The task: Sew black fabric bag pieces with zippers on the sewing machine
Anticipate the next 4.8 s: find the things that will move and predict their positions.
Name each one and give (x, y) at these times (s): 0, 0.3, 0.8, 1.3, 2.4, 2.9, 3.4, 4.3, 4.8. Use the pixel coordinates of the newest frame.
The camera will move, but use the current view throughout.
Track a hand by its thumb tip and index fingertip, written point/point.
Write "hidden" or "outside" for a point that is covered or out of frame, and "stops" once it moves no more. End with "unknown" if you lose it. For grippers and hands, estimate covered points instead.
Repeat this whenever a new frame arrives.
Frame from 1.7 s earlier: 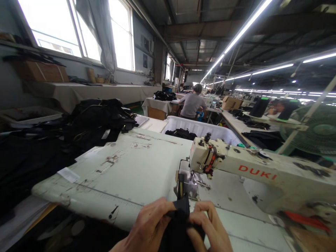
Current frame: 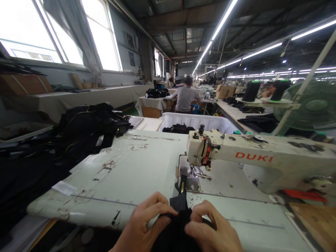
black fabric bag piece with zipper: (176, 230) (177, 224) (173, 226) (173, 223) (176, 231) (175, 231) (177, 221) (162, 197) (156, 188)
left hand: (168, 214)/(177, 216) (161, 221)/(173, 224) (157, 218)/(161, 227) (162, 215)/(166, 229) (173, 222)/(179, 223) (173, 221)/(180, 219) (167, 210)/(175, 208) unknown
right hand: (191, 221)/(196, 230) (193, 219)/(192, 231) (193, 219)/(183, 225) (179, 220)/(179, 225) (187, 220)/(186, 230) (188, 220)/(186, 234) (185, 220)/(186, 211) unknown

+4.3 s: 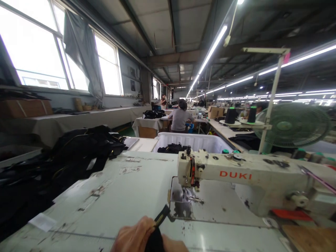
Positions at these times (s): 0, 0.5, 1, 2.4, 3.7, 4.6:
black fabric bag piece with zipper: (149, 222) (145, 213) (151, 215) (157, 227) (154, 200) (157, 197)

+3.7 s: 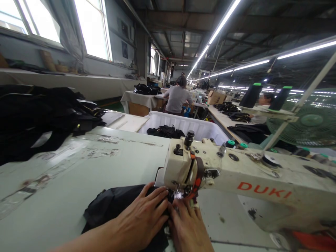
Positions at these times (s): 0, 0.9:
left hand: (167, 216)/(173, 207) (168, 228)/(173, 234)
right hand: (171, 215)/(168, 203) (174, 227)/(171, 227)

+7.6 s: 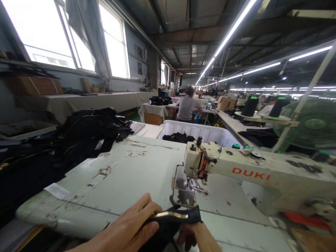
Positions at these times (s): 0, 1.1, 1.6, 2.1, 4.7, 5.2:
black fabric bag piece with zipper: (165, 231) (165, 234) (174, 221) (185, 222) outside (177, 250)
left hand: (160, 224)/(164, 224) (159, 227)/(163, 238) (177, 206)/(181, 208) (200, 203)/(196, 207) (178, 244)/(179, 243) (176, 227)/(181, 229)

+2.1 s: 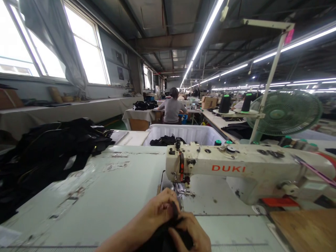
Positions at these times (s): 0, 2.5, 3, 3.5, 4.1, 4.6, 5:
black fabric bag piece with zipper: (164, 238) outside outside (144, 227) (137, 214) (135, 199) (136, 197)
left hand: (179, 212)/(177, 217) outside (155, 247)/(160, 248) (168, 194)/(168, 192) (169, 208)/(176, 199) (169, 201)/(176, 191) (171, 201)/(177, 189)

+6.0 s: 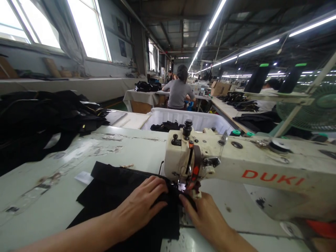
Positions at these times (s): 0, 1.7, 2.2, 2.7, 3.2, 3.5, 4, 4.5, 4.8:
black fabric bag piece with zipper: (121, 200) (122, 196) (120, 196) (120, 195) (124, 195) (123, 196) (125, 188) stops
left hand: (164, 200)/(169, 195) (167, 208)/(179, 198) (167, 209)/(174, 206) (164, 209)/(175, 198) (165, 212)/(179, 202) (164, 210)/(180, 201) (164, 205)/(180, 199) stops

